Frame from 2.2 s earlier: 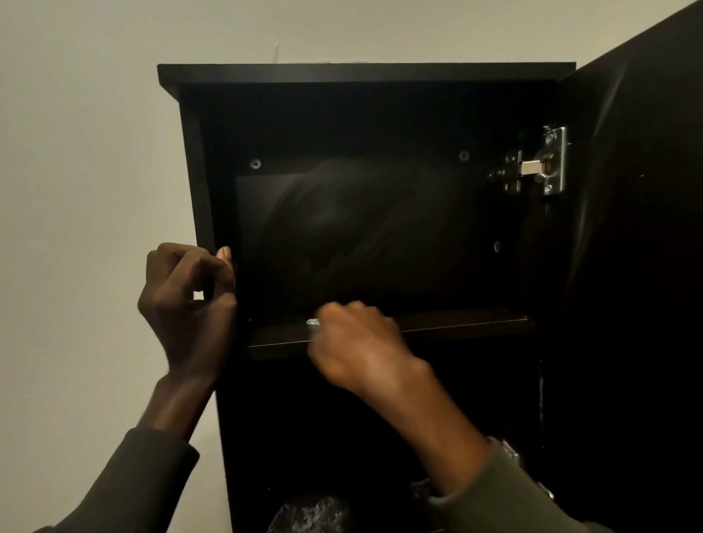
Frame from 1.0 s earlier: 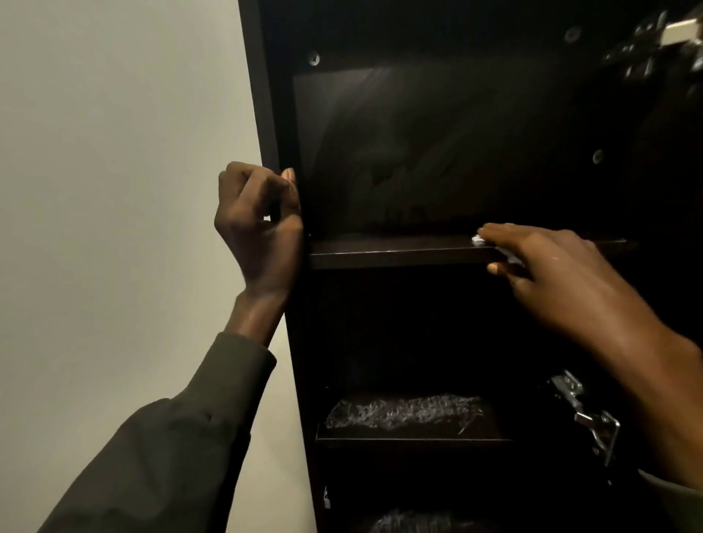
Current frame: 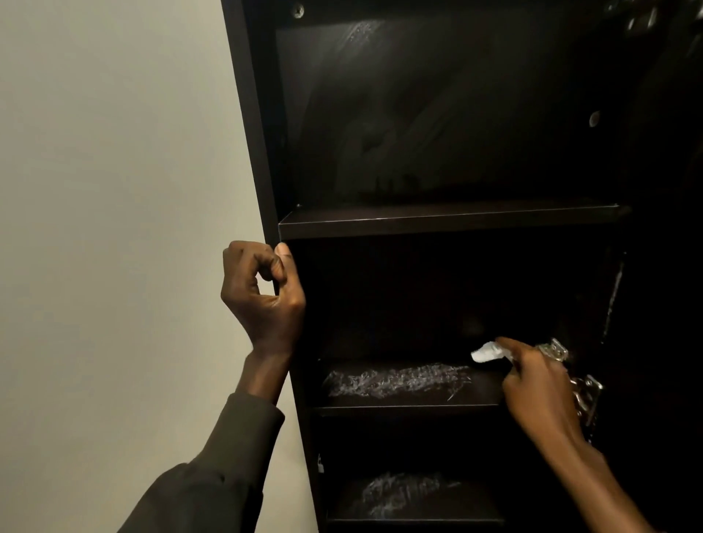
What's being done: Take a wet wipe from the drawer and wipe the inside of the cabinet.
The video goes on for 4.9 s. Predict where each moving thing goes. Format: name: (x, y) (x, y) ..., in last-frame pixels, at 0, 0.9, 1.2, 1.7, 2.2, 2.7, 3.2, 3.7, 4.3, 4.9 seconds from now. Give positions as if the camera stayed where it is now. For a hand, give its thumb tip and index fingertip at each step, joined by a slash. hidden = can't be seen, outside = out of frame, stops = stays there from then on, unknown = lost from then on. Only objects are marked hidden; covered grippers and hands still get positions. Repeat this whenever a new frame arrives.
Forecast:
white wet wipe: (491, 353) (404, 363) (336, 376) (418, 365) (329, 341) (327, 367) (319, 359) (327, 381) (322, 398) (330, 370)
left hand: (274, 247)/(279, 276) (292, 302)/(293, 332) (291, 303)/(293, 333) (292, 305)/(292, 335) (295, 308)/(293, 337) (294, 308)/(291, 335) (292, 308)/(289, 338) (293, 310)/(289, 336) (294, 308)/(292, 336) (301, 329)/(293, 354)
right hand: (524, 376)/(488, 344) (381, 380)/(406, 350) (322, 404)/(326, 367) (398, 382)/(418, 351) (354, 350)/(331, 332) (324, 367)/(320, 361) (332, 358)/(324, 352) (329, 373)/(316, 368) (321, 397)/(314, 391) (341, 373)/(321, 351)

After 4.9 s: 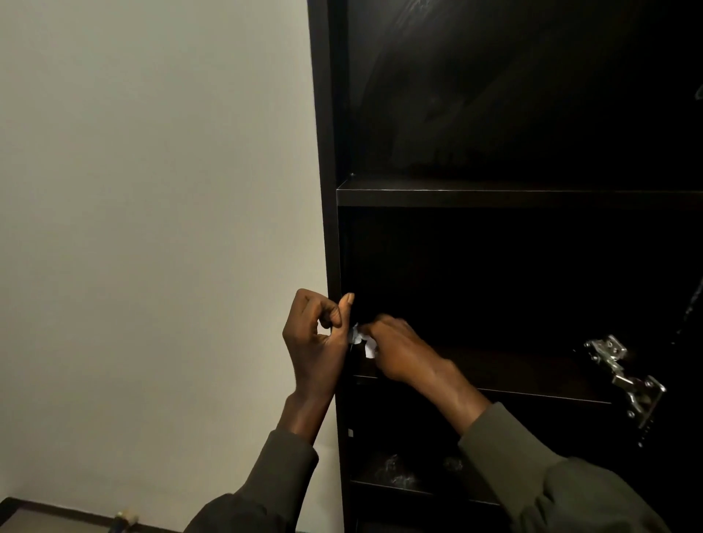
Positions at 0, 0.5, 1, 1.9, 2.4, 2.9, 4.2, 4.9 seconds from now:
white wet wipe: (366, 343) (368, 361) (355, 347) (373, 355) (545, 358) (447, 359) (503, 461) (485, 455)
left hand: (343, 299)/(335, 322) (344, 307)/(331, 332) (344, 309)/(330, 334) (341, 313)/(330, 340) (342, 313)/(332, 341) (345, 340)/(334, 366) (346, 399)/(339, 417) (346, 399)/(341, 417)
right hand: (377, 347)/(358, 324) (372, 355)/(359, 347) (360, 354)/(352, 332) (344, 375)/(351, 345) (520, 365)/(560, 347) (420, 383)/(449, 342) (518, 487)/(504, 456) (444, 465)/(476, 451)

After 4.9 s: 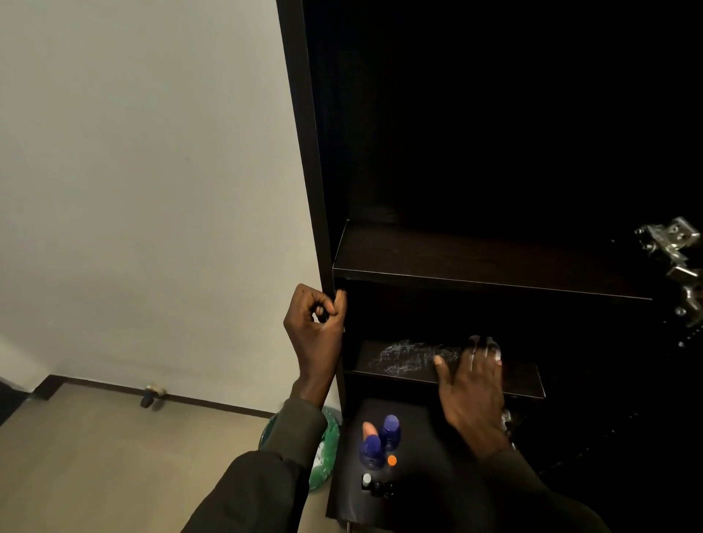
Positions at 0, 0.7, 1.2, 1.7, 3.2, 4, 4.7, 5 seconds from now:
white wet wipe: (483, 347) (452, 344) (398, 347) (468, 366) (448, 352) (522, 363) (471, 344) (526, 358)
right hand: (440, 356)/(473, 344) (417, 365)/(447, 336) (360, 383)/(391, 348) (428, 394)/(462, 369) (402, 379)/(439, 353) (472, 373)/(514, 360) (437, 362)/(469, 341) (480, 363)/(522, 356)

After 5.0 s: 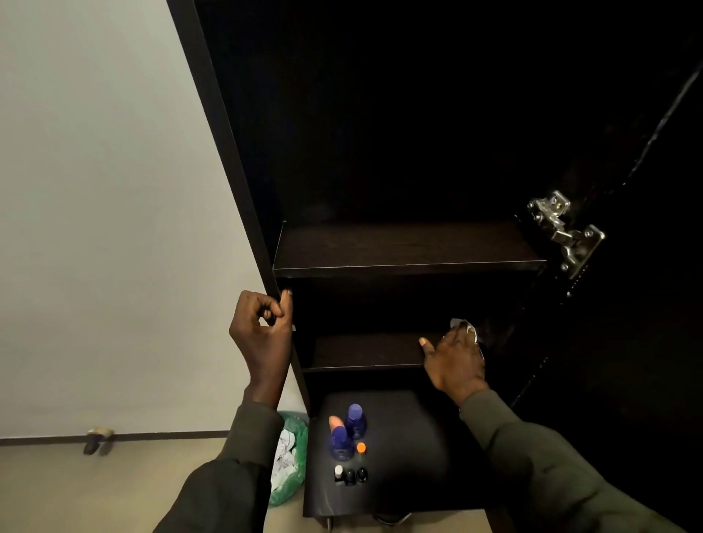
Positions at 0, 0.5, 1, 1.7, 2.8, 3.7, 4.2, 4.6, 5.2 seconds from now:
white wet wipe: (465, 329) (469, 348) (444, 325) (322, 378) (327, 369) (324, 365) (436, 307) (500, 205) (481, 226)
left hand: (283, 294)/(277, 316) (284, 294)/(278, 315) (284, 294)/(278, 313) (284, 296)/(279, 316) (285, 296)/(278, 316) (286, 296)/(279, 315) (264, 282)/(268, 311) (241, 195)/(234, 238) (250, 176)/(244, 218)
right hand: (426, 339)/(461, 327) (451, 380)/(454, 371) (411, 340)/(438, 324) (354, 384)/(319, 372) (356, 377)/(324, 363) (333, 372)/(318, 370) (424, 271)/(412, 249) (502, 201)/(503, 159) (493, 248)/(478, 216)

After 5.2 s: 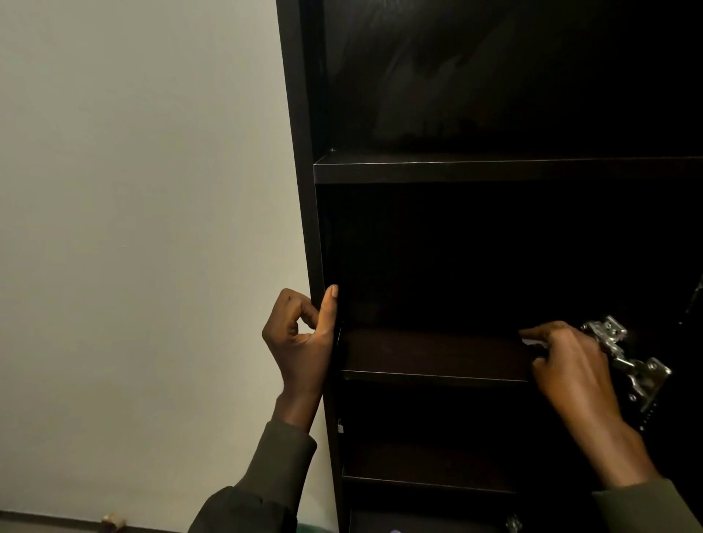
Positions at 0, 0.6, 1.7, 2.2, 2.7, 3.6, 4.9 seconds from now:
white wet wipe: (534, 343) (356, 348) (347, 323) (359, 347) (670, 84) (345, 148) outside
left hand: (326, 290)/(317, 324) (326, 292)/(318, 328) (330, 291)/(315, 326) (334, 286)/(316, 328) (304, 171)/(304, 216) (307, 115)/(301, 161) outside/(287, 62)
right hand: (549, 367)/(529, 332) (359, 350)/(341, 332) (345, 313)/(339, 312) (322, 352)/(328, 341) (661, 100)/(656, 77) (345, 145)/(322, 139) (429, 5)/outside

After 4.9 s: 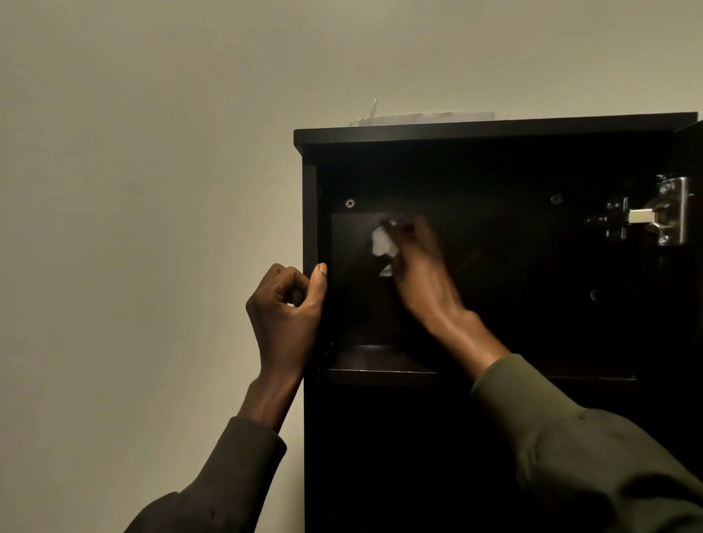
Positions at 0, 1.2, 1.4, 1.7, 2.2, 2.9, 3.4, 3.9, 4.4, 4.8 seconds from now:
white wet wipe: (383, 244) (384, 477) (359, 497) outside outside outside outside outside outside outside
left hand: (317, 268)/(307, 302) (315, 405)/(307, 442) (321, 449)/(305, 489) (322, 498)/outside outside outside outside outside outside outside
right hand: (402, 262)/(394, 236) (384, 472)/(367, 462) (374, 496)/(356, 484) outside/(330, 516) outside outside outside outside outside outside

